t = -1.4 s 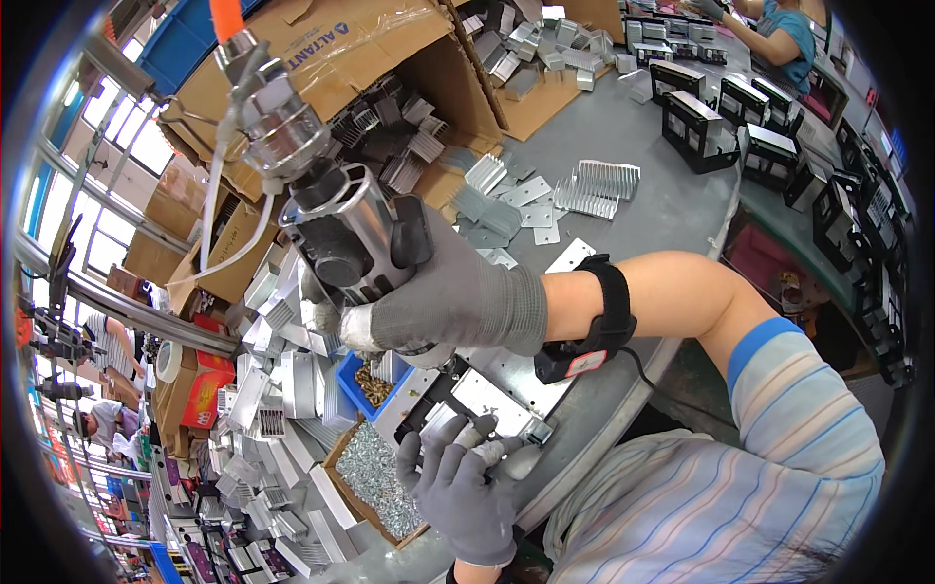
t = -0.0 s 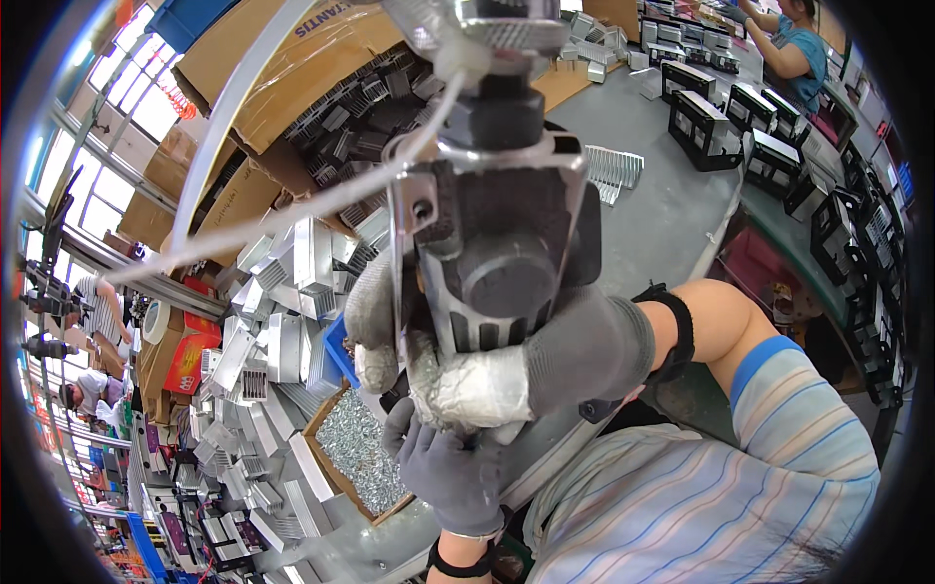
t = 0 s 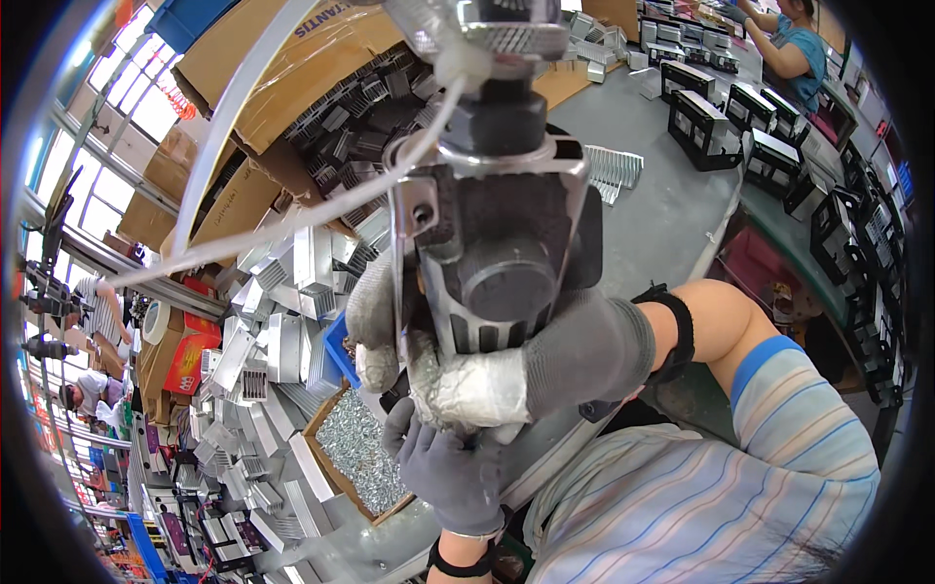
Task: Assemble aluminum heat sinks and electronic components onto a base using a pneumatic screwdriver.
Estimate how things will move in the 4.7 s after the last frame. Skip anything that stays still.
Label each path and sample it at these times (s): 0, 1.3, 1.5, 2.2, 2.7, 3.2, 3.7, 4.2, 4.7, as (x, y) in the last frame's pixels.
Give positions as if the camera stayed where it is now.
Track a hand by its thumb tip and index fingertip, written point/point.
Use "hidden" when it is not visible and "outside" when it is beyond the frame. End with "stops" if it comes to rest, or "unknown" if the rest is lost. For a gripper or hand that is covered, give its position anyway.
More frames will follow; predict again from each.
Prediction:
pneumatic screwdriver: (492, 251) (465, 266) (458, 274) (441, 211) (465, 169) (474, 157) (467, 163) (452, 179) (396, 202)
black base with aluminum plates: hidden (463, 420) (463, 424) (474, 402) (481, 425) stops
left hand: (524, 414)/(472, 409) (548, 429)/(447, 391) (549, 425)/(451, 391) (550, 424)/(456, 377) (497, 430)/(457, 410) (474, 436)/(453, 426) (447, 448)/(445, 433) (439, 450)/(427, 430) (405, 409)/(416, 410)
right hand: (400, 404)/(379, 242) (434, 400)/(430, 337) (434, 399)/(439, 346) (387, 331)/(388, 277) (397, 359)/(375, 251) (434, 377)/(363, 220) (352, 352)/(329, 202) (347, 397)/(278, 232) (362, 318)/(343, 268)

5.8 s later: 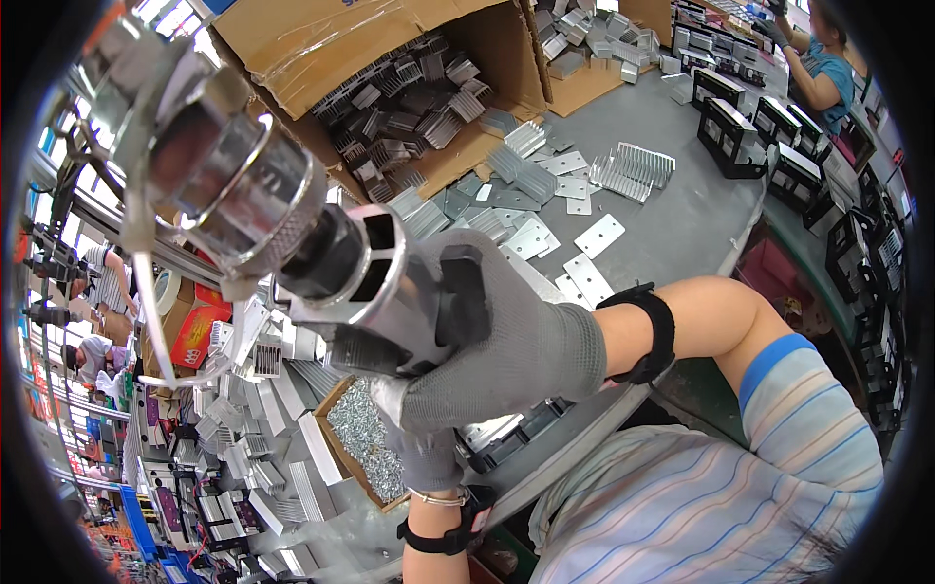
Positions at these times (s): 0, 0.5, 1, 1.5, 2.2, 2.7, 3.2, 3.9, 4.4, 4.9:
pneumatic screwdriver: (358, 285) (350, 270) (468, 168) (489, 214) (364, 187) (326, 233) (344, 227) (546, 148) (591, 177) (533, 209)
black base with aluminum plates: (500, 431) (508, 424) (509, 434) (509, 434) (495, 410) (497, 410) (496, 405) (514, 408) (514, 408) (516, 428)
left hand: (417, 383)/(413, 365) (424, 376)/(423, 367) (468, 438)/(446, 416) (494, 457)/(441, 429) (459, 423)/(402, 381) (450, 425)/(410, 380) (453, 418)/(411, 378) (515, 430)/(484, 412) (508, 430)/(477, 418) (499, 418)/(455, 411)
right hand: (390, 387)/(395, 341) (378, 385)/(379, 340) (409, 391)/(352, 243) (374, 534)/(333, 280) (341, 323)/(300, 239) (324, 327)/(321, 295) (349, 355)/(334, 309) (512, 338)/(396, 183) (523, 405)/(394, 154) (448, 420)/(364, 283)

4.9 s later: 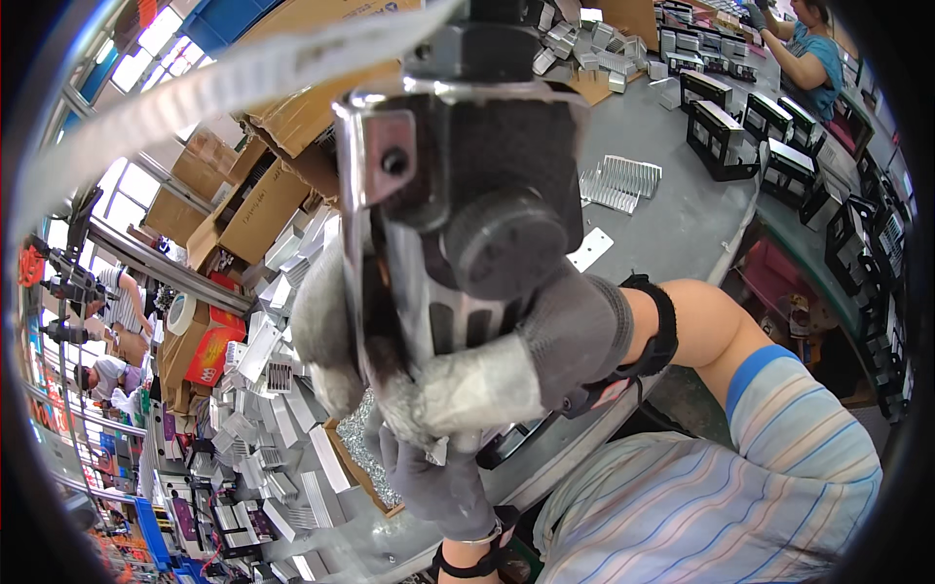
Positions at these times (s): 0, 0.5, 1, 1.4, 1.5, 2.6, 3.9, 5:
pneumatic screwdriver: (467, 241) (479, 207) (422, 254) (380, 319) (443, 256) (456, 274) (458, 343) (408, 82)
black base with aluminum plates: (500, 431) (487, 398) (492, 403) (499, 435) (496, 423) (493, 435) hidden (488, 416)
left hand: (485, 422)/(449, 416) (486, 436)/(464, 440) (496, 438)/(465, 446) (491, 433)/(465, 434) (502, 427)/(473, 434) (524, 472)/(421, 430) (531, 436)/(467, 433) (392, 324)/(363, 285)
right hand: (402, 408)/(340, 304) (431, 320)/(390, 246) (398, 365)/(373, 315) (394, 412)/(386, 369) (396, 399)/(372, 341) (414, 438)/(369, 364) (420, 481)/(407, 437) (533, 431)/(471, 357)

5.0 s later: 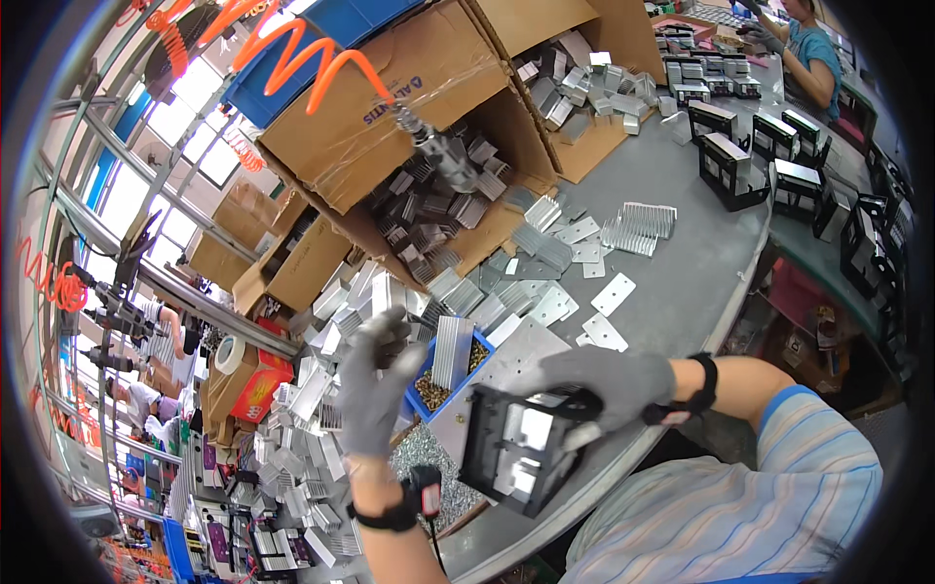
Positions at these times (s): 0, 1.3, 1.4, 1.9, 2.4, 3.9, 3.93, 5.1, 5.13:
pneumatic screwdriver: (443, 156) (344, 276) (365, 251) (438, 232) (482, 254) (436, 294) (445, 268) (419, 278) (413, 278)
black base with aluminum plates: (523, 445) (538, 455) (538, 455) (538, 455) (538, 455) (544, 456) (532, 474) stops
left hand: (439, 369)/(413, 335) (497, 463)/(473, 428) (462, 422)/(443, 397) (463, 445)/(444, 436) (485, 461)/(462, 450) (505, 465)/(480, 434) (492, 458)/(469, 430) (465, 476)/(477, 470) (464, 473)/(471, 469)
right hand: (562, 457)/(508, 395) (384, 377)/(360, 289) (397, 345)/(388, 250) (409, 336)/(408, 308) (431, 397)/(407, 299) (458, 404)/(460, 374) (456, 387)/(461, 360) (378, 394)/(382, 357) (376, 392)/(382, 358)

